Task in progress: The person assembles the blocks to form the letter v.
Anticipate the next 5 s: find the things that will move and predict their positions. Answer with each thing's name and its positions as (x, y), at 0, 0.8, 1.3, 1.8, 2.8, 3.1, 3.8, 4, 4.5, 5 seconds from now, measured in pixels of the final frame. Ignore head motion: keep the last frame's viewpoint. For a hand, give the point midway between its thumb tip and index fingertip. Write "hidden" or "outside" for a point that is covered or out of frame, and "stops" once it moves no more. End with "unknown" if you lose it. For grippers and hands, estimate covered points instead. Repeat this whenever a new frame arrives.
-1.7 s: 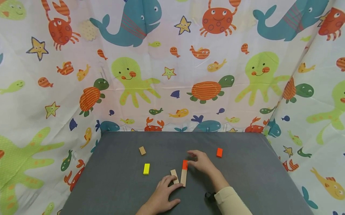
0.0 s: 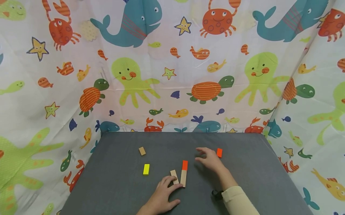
right hand: (197, 153) (200, 152) (202, 151) (205, 149) (211, 149) (214, 149) (217, 150) stops

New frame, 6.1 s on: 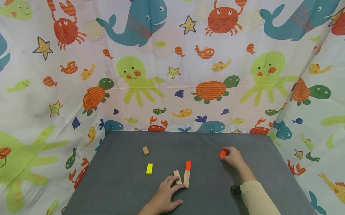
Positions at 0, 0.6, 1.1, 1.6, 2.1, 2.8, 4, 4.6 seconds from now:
orange-red block: (223, 153) (219, 152) (215, 152) (212, 152) (209, 153) (205, 153) (199, 152) (195, 153)
right hand: (222, 153) (218, 151) (214, 150) (211, 151) (208, 152) (205, 152) (198, 151) (194, 152)

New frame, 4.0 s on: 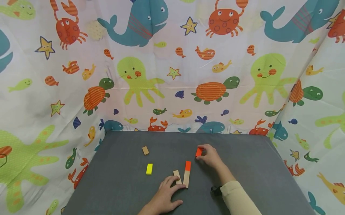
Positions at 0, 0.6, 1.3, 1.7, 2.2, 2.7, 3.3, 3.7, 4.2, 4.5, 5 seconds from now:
orange-red block: (199, 152) (195, 154) (191, 155) (189, 155) stops
right hand: (198, 151) (194, 153) (190, 154) (189, 154) (188, 155) (188, 155) (188, 155) (188, 152) (189, 155) (189, 157) (189, 161)

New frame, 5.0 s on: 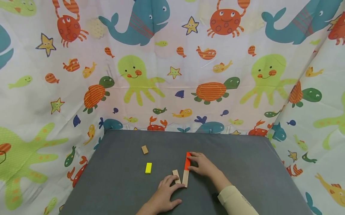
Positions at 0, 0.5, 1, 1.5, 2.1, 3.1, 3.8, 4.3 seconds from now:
left hand: (185, 192) (185, 192) (184, 185) (176, 173) (157, 159) (150, 165) (153, 168) (155, 166)

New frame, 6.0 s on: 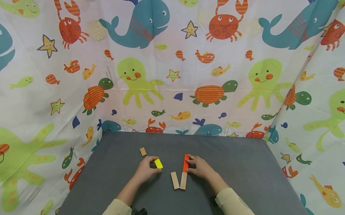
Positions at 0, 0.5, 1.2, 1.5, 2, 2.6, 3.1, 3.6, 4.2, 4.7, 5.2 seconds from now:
yellow block: (158, 164) (161, 163) (163, 163) (164, 163) (166, 163) (169, 162) (171, 164) (171, 165) stops
left hand: (162, 163) (164, 162) (166, 162) (167, 162) (169, 162) (172, 161) (174, 163) stops

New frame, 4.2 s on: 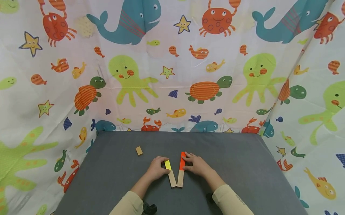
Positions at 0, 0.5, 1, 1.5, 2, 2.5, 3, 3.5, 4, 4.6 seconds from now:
left hand: (171, 165) (171, 164) (170, 163) (168, 160) (163, 156) (159, 155) (156, 155) (153, 152) (151, 151) (148, 150)

